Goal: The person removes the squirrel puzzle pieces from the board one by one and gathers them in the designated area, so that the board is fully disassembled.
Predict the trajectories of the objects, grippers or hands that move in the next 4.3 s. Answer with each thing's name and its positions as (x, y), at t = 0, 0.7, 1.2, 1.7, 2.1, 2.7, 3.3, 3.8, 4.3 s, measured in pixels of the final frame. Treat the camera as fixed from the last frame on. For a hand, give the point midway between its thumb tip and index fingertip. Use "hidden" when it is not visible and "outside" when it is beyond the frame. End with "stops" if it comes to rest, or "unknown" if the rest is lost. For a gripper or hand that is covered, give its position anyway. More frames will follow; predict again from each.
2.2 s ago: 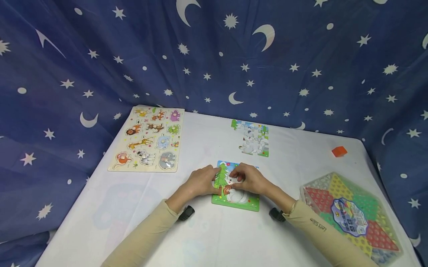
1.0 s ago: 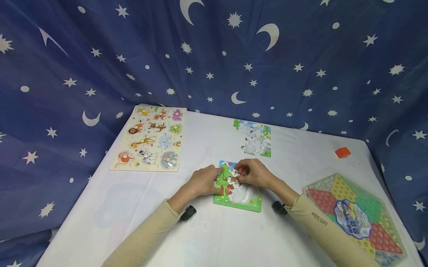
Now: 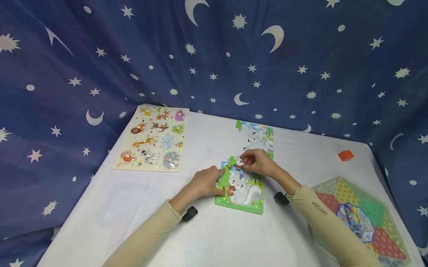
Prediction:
jigsaw piece with green tree and white squirrel face: (236, 161) (238, 156) (238, 150) (239, 143) (238, 141) (240, 137) stops
right hand: (241, 164) (242, 158) (243, 152) (243, 145) (243, 141) (245, 138) stops

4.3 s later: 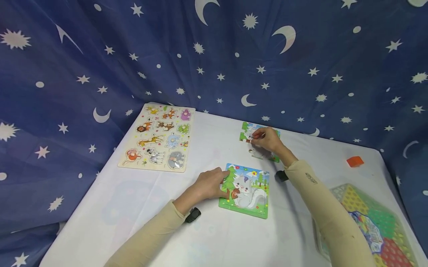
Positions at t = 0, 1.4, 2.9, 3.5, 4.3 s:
right hand: (251, 139) (241, 182) (237, 197) (238, 197) (242, 193)

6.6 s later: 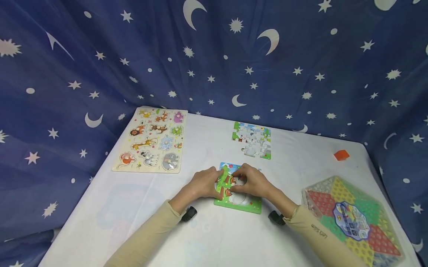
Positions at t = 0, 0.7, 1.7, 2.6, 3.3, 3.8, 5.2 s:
jigsaw piece with tree trunk and grass: (230, 182) (230, 182) (231, 178) (235, 169) (235, 160) (236, 155) (237, 148)
right hand: (231, 183) (229, 184) (231, 181) (235, 170) (235, 162) (236, 157) (236, 149)

